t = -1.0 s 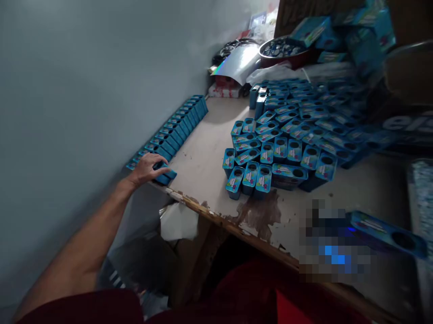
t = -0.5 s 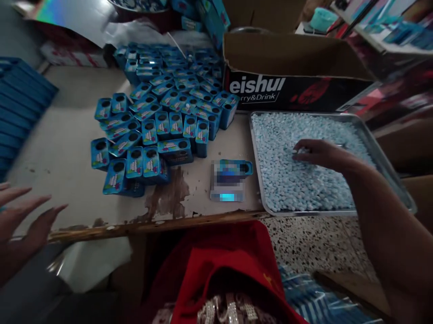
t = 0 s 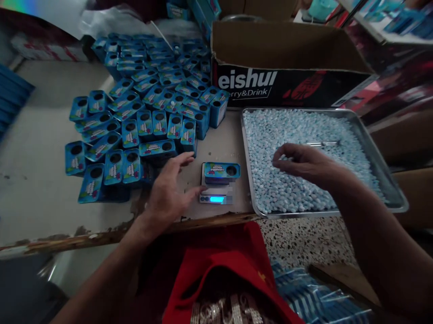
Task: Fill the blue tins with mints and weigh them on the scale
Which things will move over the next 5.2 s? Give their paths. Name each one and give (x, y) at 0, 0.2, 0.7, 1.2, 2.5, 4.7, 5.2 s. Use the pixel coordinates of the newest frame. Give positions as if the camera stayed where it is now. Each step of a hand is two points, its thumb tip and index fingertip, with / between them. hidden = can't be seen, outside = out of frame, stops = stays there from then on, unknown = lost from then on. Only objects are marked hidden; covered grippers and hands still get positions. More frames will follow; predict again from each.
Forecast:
left hand: (204, 185)/(194, 155) (212, 186)/(205, 161) (200, 182)/(196, 158) (198, 183)/(193, 159) (206, 187)/(202, 160) unknown
right hand: (275, 164)/(275, 164) (249, 170)/(248, 170) (232, 172)/(224, 168) (296, 156)/(294, 151) (231, 164)/(226, 165) (228, 180)/(234, 182) (277, 172)/(275, 160)

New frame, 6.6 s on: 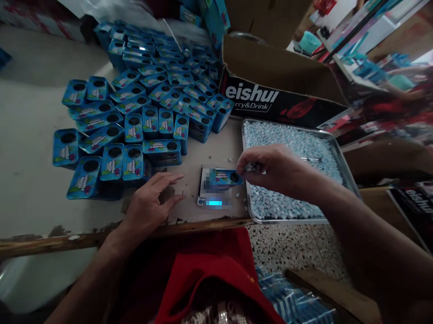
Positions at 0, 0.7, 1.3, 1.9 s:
left hand: (184, 194)/(184, 176) (183, 192)/(183, 176) (207, 179)/(205, 172) (227, 174)/(224, 173)
right hand: (245, 175)/(241, 177) (248, 161)/(242, 163) (232, 157)/(228, 158) (276, 173)/(274, 173)

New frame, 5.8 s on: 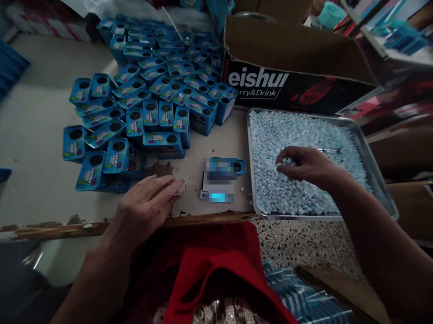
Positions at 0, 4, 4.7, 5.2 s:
right hand: (276, 168)/(277, 166) (264, 165)/(259, 162) (250, 156)/(244, 160) (291, 166)/(289, 165)

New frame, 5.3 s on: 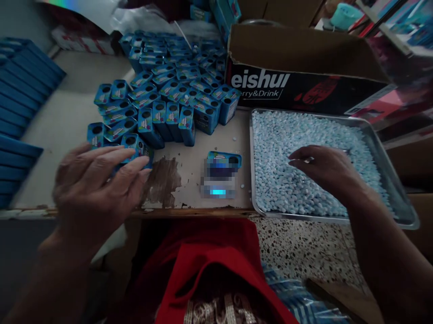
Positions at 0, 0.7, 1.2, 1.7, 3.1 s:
blue mint tin: (224, 162) (235, 156) (241, 141) (229, 154) (223, 164)
left hand: (149, 179)/(149, 161) (224, 156)/(232, 149) (231, 147)/(243, 143) (234, 163)/(223, 148) (171, 199)/(171, 195)
right hand: (291, 161)/(289, 160) (255, 145)/(249, 151) (261, 150)/(255, 150) (275, 145)/(269, 139) (259, 169)/(257, 171)

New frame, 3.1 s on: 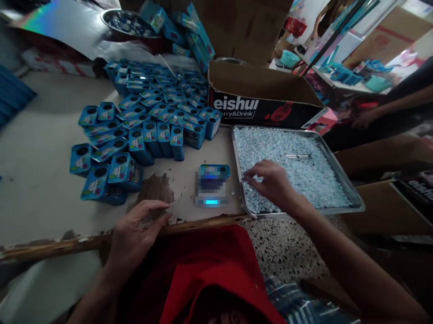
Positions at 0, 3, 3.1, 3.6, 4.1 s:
blue mint tin: (95, 181) hidden (209, 177) (215, 177) (215, 177)
right hand: (246, 175)/(244, 178) (260, 169)/(259, 164) (251, 171)/(249, 168) (271, 171)/(271, 169) (269, 167)/(271, 170)

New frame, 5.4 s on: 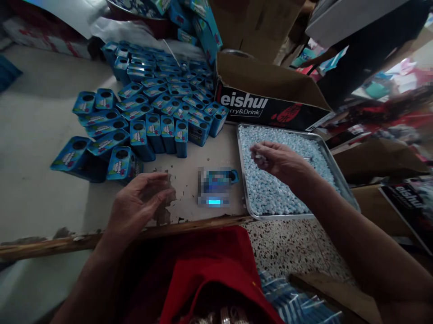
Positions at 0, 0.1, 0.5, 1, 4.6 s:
left hand: (172, 191)/(166, 177) (176, 189)/(170, 176) (185, 193)/(179, 178) (191, 192)/(184, 174) (182, 176)/(164, 151)
right hand: (249, 153)/(250, 155) (260, 158)/(259, 154) (256, 164)/(251, 163) (234, 171)/(230, 172) (273, 169)/(271, 169)

